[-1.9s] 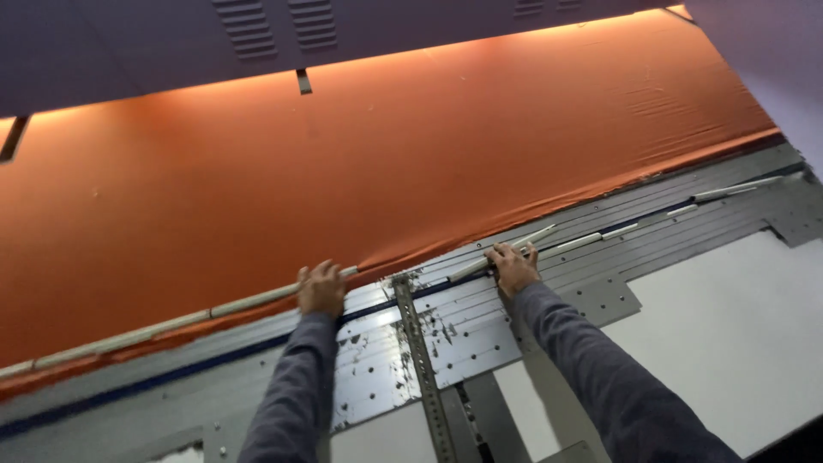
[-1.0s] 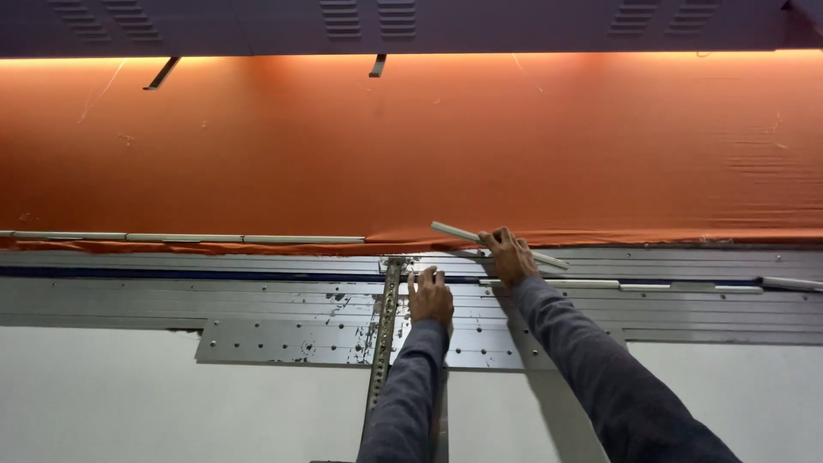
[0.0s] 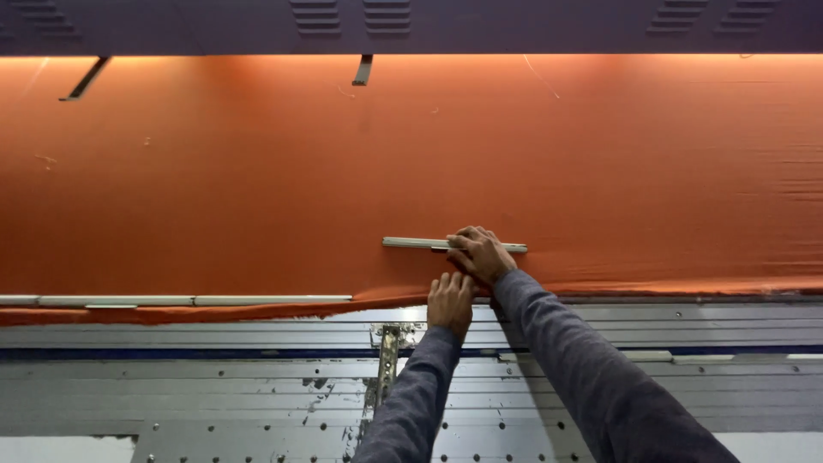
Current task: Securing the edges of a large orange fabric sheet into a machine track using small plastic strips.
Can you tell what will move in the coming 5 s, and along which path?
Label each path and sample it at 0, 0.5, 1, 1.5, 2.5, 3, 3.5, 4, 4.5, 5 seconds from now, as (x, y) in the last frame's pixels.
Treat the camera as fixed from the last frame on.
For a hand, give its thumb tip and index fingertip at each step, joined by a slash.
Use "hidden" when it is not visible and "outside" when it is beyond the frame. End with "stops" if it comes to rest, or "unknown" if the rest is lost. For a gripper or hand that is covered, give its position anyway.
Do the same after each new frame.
large orange fabric sheet: (411, 177) (441, 176) (462, 182) (452, 184) (418, 180) (417, 180) (412, 183) (423, 182) stops
white plastic strip: (455, 244) (463, 243) (465, 257) (465, 257) (447, 278) (436, 295) (435, 297) stops
left hand: (477, 289)/(468, 289) (480, 291)/(479, 288) (498, 295)/(482, 291) (498, 320)/(484, 319) (496, 322)/(489, 312) (494, 331)/(484, 329) (496, 336)/(485, 332) (446, 291)/(439, 280) (436, 264)/(405, 235) (432, 261)/(402, 235)
right hand: (448, 252)/(445, 239) (486, 243)/(485, 233) (500, 297)/(499, 290) (498, 314)/(503, 315) (444, 266)/(475, 224) (442, 275)/(469, 235) (441, 274)/(454, 238) (444, 277)/(452, 244) (440, 272)/(454, 241) (438, 272)/(453, 240)

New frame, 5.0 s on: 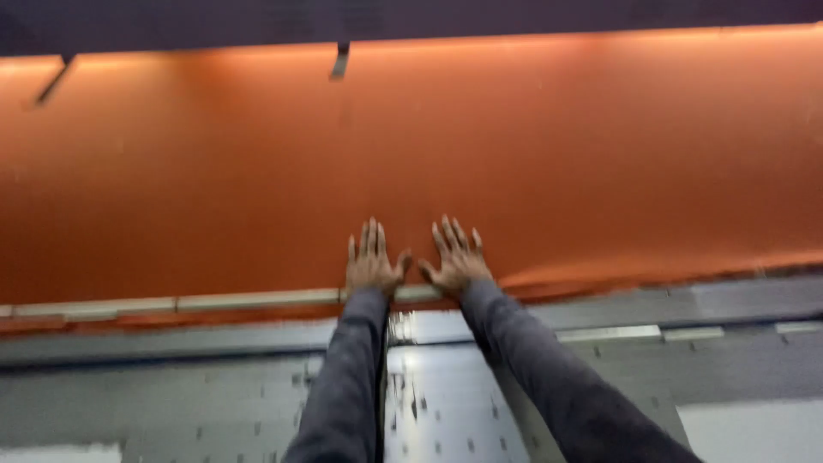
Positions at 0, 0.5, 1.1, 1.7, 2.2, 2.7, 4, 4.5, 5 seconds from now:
large orange fabric sheet: (405, 170) (405, 170) (405, 170) (405, 170) (405, 170) (405, 170) (537, 156) stops
white plastic strip: (579, 334) (579, 334) (579, 334) (579, 334) (579, 334) (563, 333) (603, 232) stops
left hand: (411, 251)/(381, 225) (371, 256)/(343, 233) (365, 253)/(344, 239) (415, 347)/(391, 318) (511, 371)/(491, 339) (534, 324)/(533, 316) (616, 280)/(604, 274) (613, 258)/(599, 260) (616, 264)/(605, 268)
right hand: (418, 261)/(433, 227) (417, 259)/(432, 227) (422, 259)/(432, 225) (550, 343)/(543, 305) (622, 378)/(603, 335) (594, 341)/(585, 327) (605, 236)/(599, 228) (596, 223)/(592, 209) (592, 222)/(596, 191)

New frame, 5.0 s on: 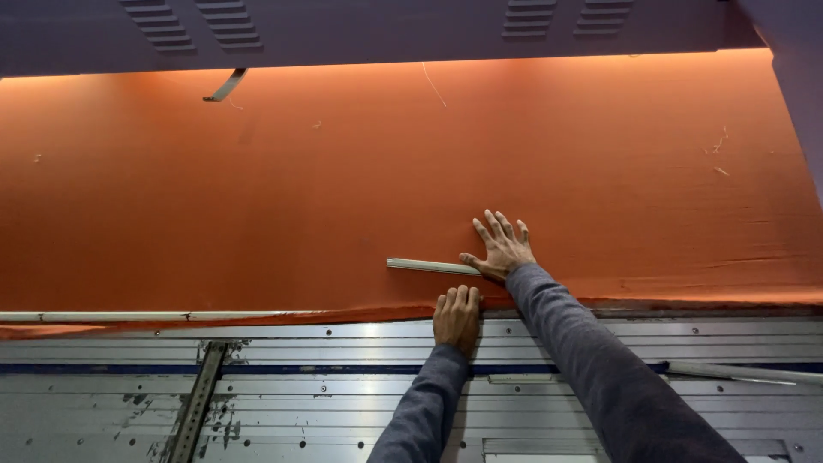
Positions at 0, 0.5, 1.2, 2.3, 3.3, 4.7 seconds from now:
white plastic strip: (457, 268) (439, 280) (418, 310) (403, 313) (410, 311) (412, 312)
left hand: (482, 299)/(473, 301) (492, 343)/(479, 336) (491, 342)/(480, 347) (452, 326)/(442, 318) (414, 272)/(393, 245) (450, 267)/(432, 245)
right hand: (458, 256)/(475, 224) (442, 269)/(469, 227) (423, 298)/(442, 248) (433, 289)/(435, 253) (420, 281)/(441, 246) (475, 301)/(466, 290)

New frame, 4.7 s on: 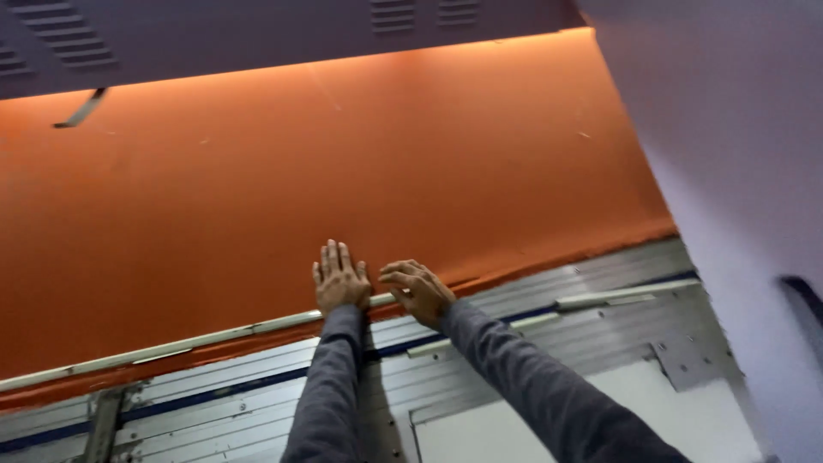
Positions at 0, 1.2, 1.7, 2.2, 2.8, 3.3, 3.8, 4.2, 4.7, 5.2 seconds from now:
large orange fabric sheet: (315, 199) (315, 199) (315, 199) (315, 199) (305, 190) (303, 185) (306, 188) (307, 185) (289, 191) (289, 191)
white plastic strip with dark marks: (432, 346) (538, 289) (537, 235) (498, 230) (524, 233) (524, 233) (524, 233) (524, 233) (508, 240) (493, 270)
left hand: (364, 262)/(343, 245) (428, 279)/(418, 265) (488, 280)/(479, 272) (509, 278)/(496, 269) (494, 254)/(485, 257) (518, 267)/(513, 263) (531, 273)/(514, 274) (529, 286)/(519, 288) (529, 295)/(522, 279) (528, 298)/(516, 290)
right hand: (388, 289)/(378, 280) (509, 285)/(513, 289) (522, 242)/(509, 235) (475, 241)/(462, 233) (522, 272)/(520, 249) (537, 252)/(530, 248) (548, 263)/(542, 264) (552, 275)/(546, 274) (488, 232)/(497, 197) (474, 261)/(485, 217)

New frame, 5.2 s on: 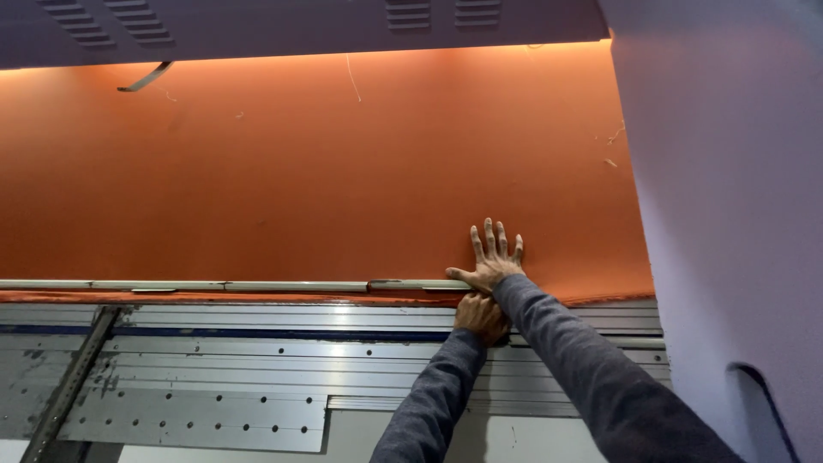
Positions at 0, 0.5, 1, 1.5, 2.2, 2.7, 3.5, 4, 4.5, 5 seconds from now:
large orange fabric sheet: (315, 174) (318, 179) (322, 177) (348, 176) stops
white plastic strip: (640, 342) (640, 342) (640, 342) (640, 342) (640, 342) (640, 342) (640, 342) (640, 342) (601, 344) (622, 276)
left hand: (508, 323)/(499, 312) (511, 324)/(501, 320) (514, 331)/(504, 329) (446, 262)/(420, 231) (387, 252)/(369, 232) (384, 242)/(362, 226) (471, 249)/(446, 231) (466, 248)/(445, 228) (483, 256)/(470, 237) (507, 264)/(503, 248)
right hand: (445, 272)/(472, 230) (448, 271)/(465, 232) (453, 269)/(465, 233) (456, 270)/(469, 235) (453, 261)/(472, 229) (456, 261)/(475, 230) (472, 256)/(475, 226) (576, 338)/(554, 304) (560, 348)/(548, 334) (584, 261)/(584, 237)

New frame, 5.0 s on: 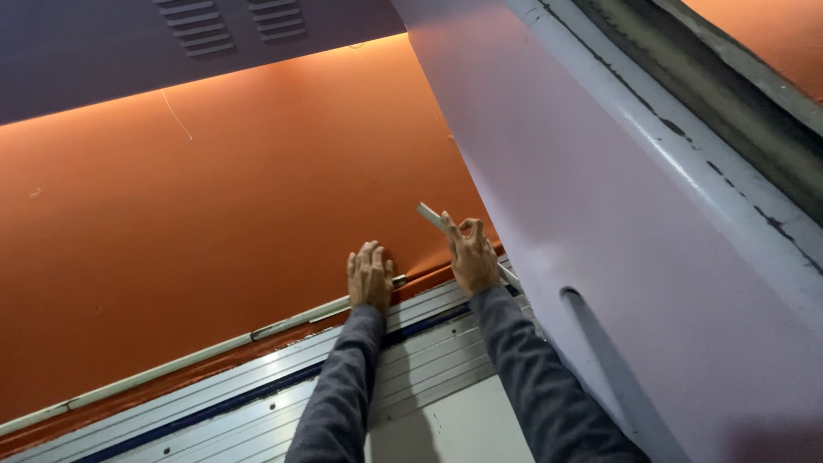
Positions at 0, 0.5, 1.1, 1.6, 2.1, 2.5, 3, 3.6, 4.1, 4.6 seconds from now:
large orange fabric sheet: (219, 216) (219, 216) (257, 208) (261, 207) (265, 204) (270, 201) (267, 205) (272, 204) (272, 202) (278, 200)
white plastic strip: (476, 244) (442, 218) (442, 217) (442, 217) (442, 217) (442, 217) (451, 227) (464, 242) (457, 250) (458, 249)
left hand: (391, 262)/(383, 248) (445, 277)/(445, 266) (450, 265)/(444, 267) (488, 240)/(484, 240) (507, 256)/(494, 263) (507, 260)/(496, 268) (502, 278)/(497, 279) (507, 280)/(507, 262) (507, 277)/(505, 263) (505, 281)/(503, 270)
right hand: (451, 237)/(444, 215) (432, 232)/(414, 220) (494, 237)/(495, 228) (484, 224)/(482, 213) (492, 221)/(486, 210) (455, 201)/(447, 191) (444, 217)/(445, 189) (451, 228)/(462, 185) (443, 238)/(454, 190) (443, 232)/(458, 185)

